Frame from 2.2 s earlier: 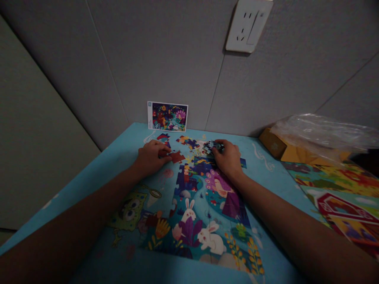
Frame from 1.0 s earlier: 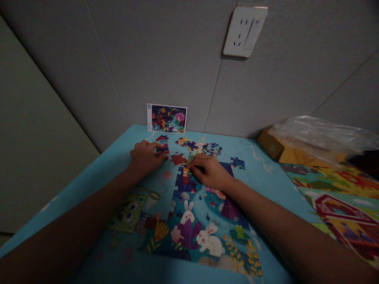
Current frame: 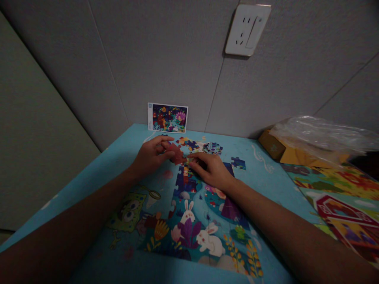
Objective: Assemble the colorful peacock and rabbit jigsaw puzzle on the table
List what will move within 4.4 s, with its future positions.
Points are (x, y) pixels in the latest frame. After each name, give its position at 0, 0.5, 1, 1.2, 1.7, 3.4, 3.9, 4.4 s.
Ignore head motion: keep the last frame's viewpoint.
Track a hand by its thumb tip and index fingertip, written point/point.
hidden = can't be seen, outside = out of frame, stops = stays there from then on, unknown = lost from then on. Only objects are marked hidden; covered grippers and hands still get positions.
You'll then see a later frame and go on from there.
red puzzle piece: (176, 155) (187, 165) (188, 163) (181, 162) (186, 164) (179, 159) stops
left hand: (176, 154)/(175, 141) (183, 162)/(186, 155) (185, 166)/(183, 160) (180, 156)/(177, 151) (182, 161)/(180, 162) (172, 159)/(171, 147) (177, 165)/(177, 158) (176, 164)/(178, 154)
right hand: (190, 164)/(186, 161) (195, 161)/(195, 172) (193, 161)/(197, 170) (188, 171)/(196, 179) (191, 163)/(198, 174) stops

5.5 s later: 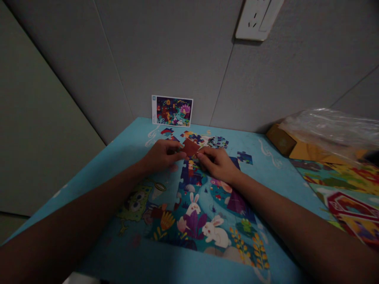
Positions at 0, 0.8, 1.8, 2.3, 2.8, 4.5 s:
red puzzle piece: (190, 148) (189, 156) (191, 163) (188, 166) (188, 168) (166, 148)
left hand: (187, 156)/(183, 157) (185, 154)/(183, 154) (189, 159)/(187, 165) (188, 161)/(187, 162) (188, 164)/(190, 159) (162, 136)/(167, 135)
right hand: (197, 155)/(200, 164) (198, 161)/(204, 169) (196, 155)/(201, 165) (194, 159)/(202, 168) (193, 160)/(200, 169) (193, 160)/(203, 172)

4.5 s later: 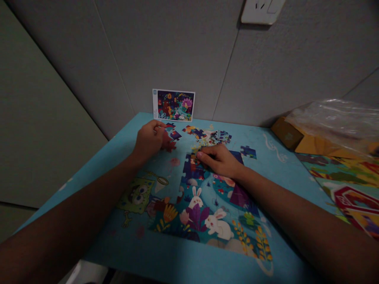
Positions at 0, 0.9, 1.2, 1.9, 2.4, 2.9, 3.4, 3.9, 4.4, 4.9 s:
light blue patterned puzzle piece: hidden hidden hidden (220, 138) (191, 147) (174, 140) (175, 141) hidden hidden hidden
dark blue puzzle piece: hidden hidden hidden hidden hidden hidden (219, 138) (192, 148) (178, 138) (178, 139)
left hand: (163, 130)/(169, 130) (187, 162)/(189, 163) (186, 161)/(188, 163) (187, 158)/(189, 157) (190, 155)/(191, 141) (176, 144)/(173, 137) (180, 145)/(178, 137) (191, 158)/(194, 142) (178, 140)/(179, 137) (177, 143)/(177, 140)
right hand: (195, 154)/(206, 167) (209, 144)/(209, 135) (215, 139)/(219, 132) (218, 137)/(225, 130) (195, 154)/(196, 138) (218, 139)/(222, 131) (218, 139)/(222, 131) (195, 155)/(196, 143) (213, 141)/(222, 128) (217, 141)/(219, 130)

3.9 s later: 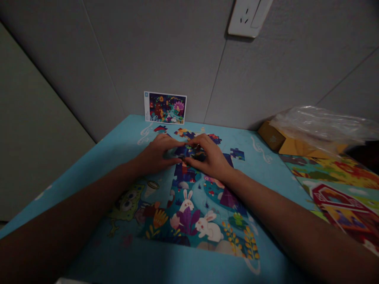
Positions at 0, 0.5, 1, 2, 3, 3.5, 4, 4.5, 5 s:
orange fox puzzle piece: (181, 132) (181, 132) (181, 132) (181, 132) (181, 132) (178, 133) (167, 167) (167, 174) (157, 194)
dark blue puzzle piece: (183, 151) (170, 141) (169, 142) hidden hidden hidden hidden hidden hidden
blue and orange puzzle piece: hidden hidden (208, 142) (171, 140) (170, 147) stops
left hand: (182, 161)/(186, 145) (170, 143)/(171, 140) (168, 146)/(169, 142) (167, 139)/(169, 132) (172, 149)/(175, 145) (171, 151)/(175, 146) (170, 149)/(174, 145) (177, 165)/(160, 172) (177, 160)/(162, 169)
right hand: (186, 158)/(187, 146) (204, 144)/(213, 131) (208, 144)/(210, 133) (194, 149)/(190, 143) (187, 154)/(188, 146) (176, 135)/(180, 128) (171, 161)/(170, 166) (168, 172)/(178, 177) (163, 187)/(169, 190)

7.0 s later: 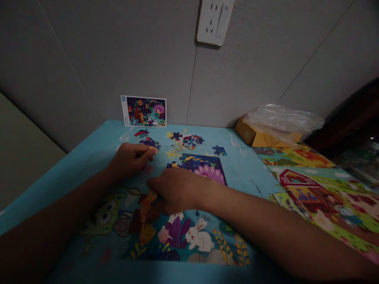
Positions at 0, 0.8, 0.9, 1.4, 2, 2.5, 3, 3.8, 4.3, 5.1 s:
blue puzzle piece with white leaves: (189, 142) (187, 142) (186, 142) (184, 143) (162, 150) (165, 158) (162, 153) (152, 144) stops
dark red and navy puzzle piece: hidden hidden hidden hidden (189, 140) (189, 140) (189, 140) (186, 141) (184, 143) (173, 142)
left hand: (157, 151)/(147, 164) (152, 147)/(147, 159) (152, 147)/(148, 159) (156, 150)/(150, 162) (163, 161)/(163, 143) (163, 165)/(163, 147) (163, 161)/(158, 145) (150, 149)/(145, 142) (153, 153)/(150, 140) (156, 151)/(154, 138)
right hand: (151, 215)/(155, 195) (186, 143)/(188, 136) (186, 145)/(188, 139) (183, 145)/(182, 144) (173, 151)/(156, 153) (175, 157)/(153, 153) (173, 159)/(160, 154) (188, 144)/(189, 135) (180, 147)/(183, 139) (178, 145)/(173, 136)

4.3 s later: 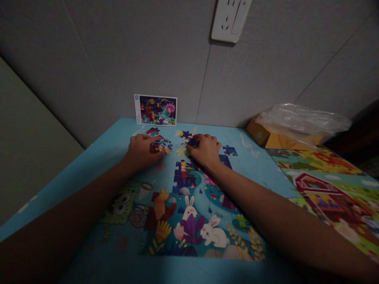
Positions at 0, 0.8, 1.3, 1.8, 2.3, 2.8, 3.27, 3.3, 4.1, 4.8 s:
blue and orange puzzle piece: (166, 149) (170, 146) (171, 145) (162, 145) (163, 144) (172, 149) (173, 151) (173, 152) (163, 185) (162, 185)
dark red and navy puzzle piece: (194, 142) (185, 140) (191, 140) (200, 140) (194, 140) hidden hidden hidden (198, 141) (198, 141)
left hand: (164, 150)/(160, 138) (167, 148)/(165, 136) (166, 145)/(168, 138) (153, 136)/(149, 129) (156, 136)/(159, 135) (168, 145)/(168, 147) (169, 148)/(169, 146) (169, 149)/(169, 146) (172, 163)/(164, 170) (171, 171)/(165, 177)
right hand: (190, 146)/(193, 138) (188, 143)/(183, 134) (188, 138)/(187, 134) (203, 139)/(202, 131) (185, 140)/(186, 132) (179, 144)/(177, 147) (178, 146)/(178, 151) (178, 147)/(178, 152) (168, 177)/(178, 178) (168, 181)/(179, 175)

